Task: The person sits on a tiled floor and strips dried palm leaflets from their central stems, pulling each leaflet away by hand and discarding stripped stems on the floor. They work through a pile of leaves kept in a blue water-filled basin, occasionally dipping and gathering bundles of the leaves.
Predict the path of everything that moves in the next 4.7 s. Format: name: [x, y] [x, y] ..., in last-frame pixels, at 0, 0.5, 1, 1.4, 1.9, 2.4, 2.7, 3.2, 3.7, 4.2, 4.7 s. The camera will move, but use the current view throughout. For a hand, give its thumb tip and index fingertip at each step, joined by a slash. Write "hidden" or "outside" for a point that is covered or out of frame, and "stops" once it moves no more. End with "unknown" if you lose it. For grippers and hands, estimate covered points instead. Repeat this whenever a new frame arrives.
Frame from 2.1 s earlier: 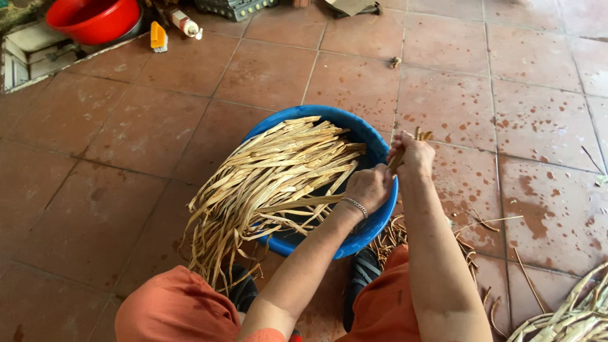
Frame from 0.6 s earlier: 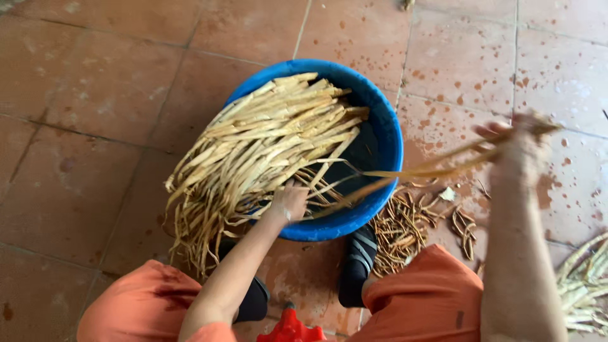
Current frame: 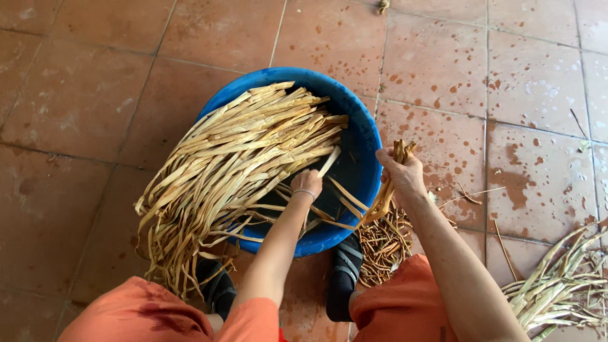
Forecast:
bundle of dried leaf strips: [385, 190] [383, 167] [373, 159] [389, 143] [402, 163] [421, 172] [435, 180] [431, 164] [375, 172] [368, 182] [361, 165]
left hand: [321, 174]/[318, 173] [352, 170]/[353, 166] [365, 126]/[368, 138] [391, 127]/[380, 141] [403, 187]/[397, 186] [388, 220]/[380, 223] [363, 243]/[355, 248] [278, 213]/[283, 205] [289, 185]/[288, 180] [301, 171]/[306, 165] [323, 181]/[315, 160]
right hand: [381, 151]/[383, 155] [378, 127]/[375, 130] [377, 114]/[358, 123] [397, 108]/[393, 110] [460, 119]/[460, 119] [498, 136]/[499, 137] [535, 155]/[534, 154] [524, 121]/[518, 119] [383, 127]/[377, 135] [361, 129]/[354, 143] [351, 116]/[356, 118]

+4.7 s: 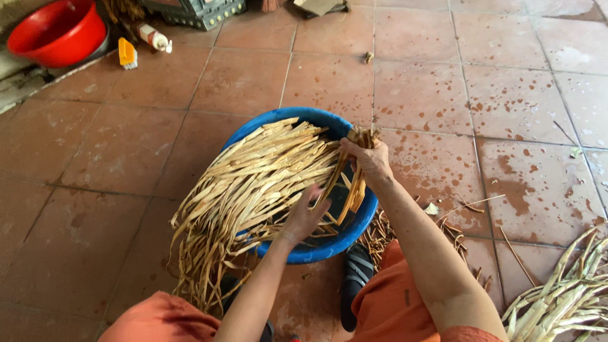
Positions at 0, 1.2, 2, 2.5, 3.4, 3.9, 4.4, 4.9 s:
bundle of dried leaf strips: [357, 182] [367, 187] [356, 180] [357, 190] [343, 178] [340, 180] [363, 196] [359, 185]
left hand: [327, 201]/[318, 184] [324, 175]/[325, 170] [296, 155]/[296, 157] [304, 160]/[300, 156] [318, 179]/[323, 167] [317, 174]/[318, 173] [292, 156]/[294, 160] [328, 184]/[331, 182]
right hand: [344, 142]/[348, 144] [347, 144]/[353, 145] [332, 166]/[334, 174] [327, 171]/[332, 178] [329, 174]/[329, 171] [325, 175]/[327, 174] [329, 164]/[333, 170] [349, 136]/[349, 140]

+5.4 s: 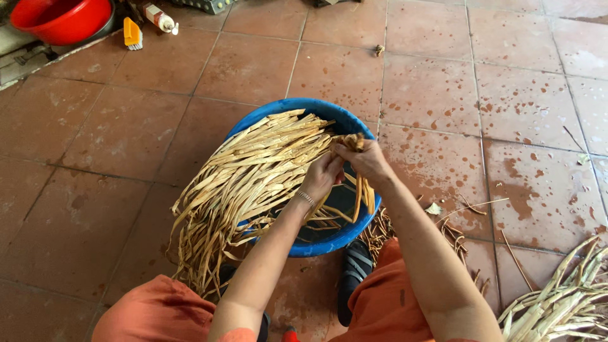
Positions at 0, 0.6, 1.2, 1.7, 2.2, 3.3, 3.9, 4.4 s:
bundle of dried leaf strips: [363, 182] [371, 169] [407, 184] [429, 189] [441, 195] [377, 189] [366, 185] [381, 179]
left hand: [339, 155]/[345, 163] [367, 162]/[366, 168] [393, 220]/[386, 221] [369, 263]/[361, 267] [312, 240]/[314, 241] [323, 181]/[318, 186] [347, 150]/[351, 154] [392, 141]/[387, 147]
right hand: [338, 145]/[337, 145] [378, 131]/[376, 132] [467, 141]/[466, 141] [527, 163]/[521, 163] unknown

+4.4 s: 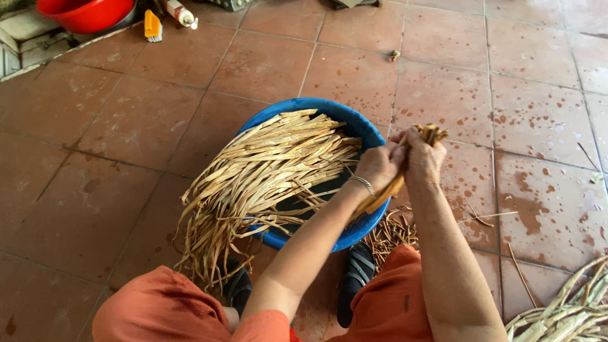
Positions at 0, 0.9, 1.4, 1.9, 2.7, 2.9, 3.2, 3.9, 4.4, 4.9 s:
bundle of dried leaf strips: [389, 185] [418, 190] [426, 196] [396, 181] [375, 201] [364, 195] [362, 187] [394, 156] [412, 173] [432, 186]
left hand: [403, 148]/[398, 154] [408, 218]/[403, 218] [366, 253]/[365, 253] [305, 220]/[306, 215] [297, 179]/[302, 174] [325, 176]/[329, 170] [347, 168]/[350, 165] [396, 160]/[386, 163] [393, 209]/[386, 213] [343, 245]/[336, 248]
right hand: [412, 130]/[409, 132] [484, 154]/[480, 153] [525, 163]/[515, 160] [430, 144]/[427, 142] [365, 159]/[370, 155] [357, 153]/[357, 157] [355, 147]/[351, 149] [412, 126]/[410, 128] [474, 138]/[478, 139] [527, 156]/[520, 154]

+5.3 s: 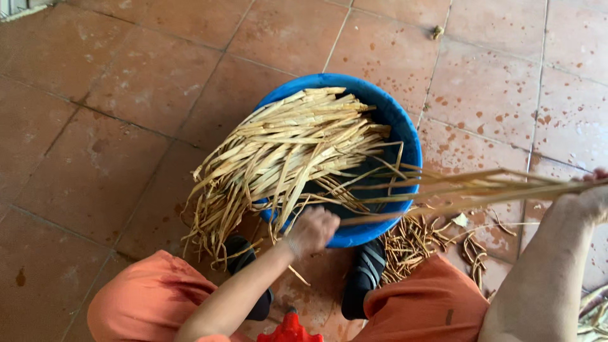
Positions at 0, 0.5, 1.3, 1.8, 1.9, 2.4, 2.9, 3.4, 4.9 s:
bundle of dried leaf strips: [470, 188] [385, 197] [398, 187] [390, 184] [385, 184] [395, 175] [429, 166] [424, 168] [460, 172]
left hand: [333, 227]/[333, 225] [331, 190]/[329, 187] [337, 171]/[338, 163] [363, 163]/[369, 161] [372, 152]/[376, 156] [389, 141]/[386, 153] [417, 170]/[415, 170] [396, 199]/[389, 206] [364, 224]/[353, 168]
right hand: outside/[599, 165] [375, 175]/[376, 171] [406, 138]/[403, 144] [386, 139]/[386, 137] [377, 143]/[374, 146] [399, 127]/[396, 131] [456, 116]/[457, 118] [458, 117]/[461, 118] [546, 132]/[539, 134]

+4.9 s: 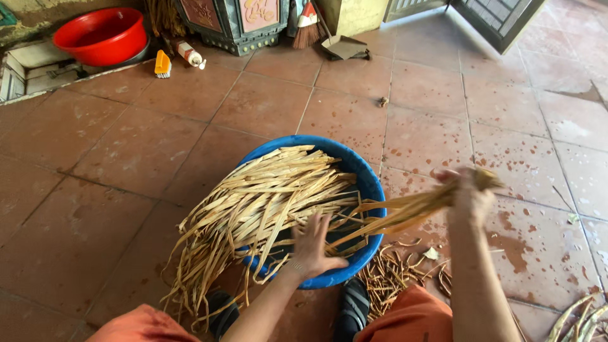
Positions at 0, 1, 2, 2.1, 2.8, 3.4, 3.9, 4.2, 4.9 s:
bundle of dried leaf strips: [413, 207] [396, 172] [323, 241] [314, 242] [356, 175] [392, 170] [444, 171] [400, 238] outside
left hand: [342, 266]/[326, 214] [285, 193]/[281, 185] [303, 273]/[314, 257] [301, 272]/[306, 252] [359, 196]/[345, 176] [314, 213]/[306, 213] [320, 169]/[316, 163] [301, 200]/[298, 196] [552, 268]/[594, 261]
right hand: [466, 169]/[462, 171] [514, 133]/[488, 149] [347, 234]/[347, 216] [336, 236]/[336, 224] [368, 138]/[370, 140] [498, 103]/[476, 124] [577, 158]/[561, 158] [489, 238]/[481, 237] outside

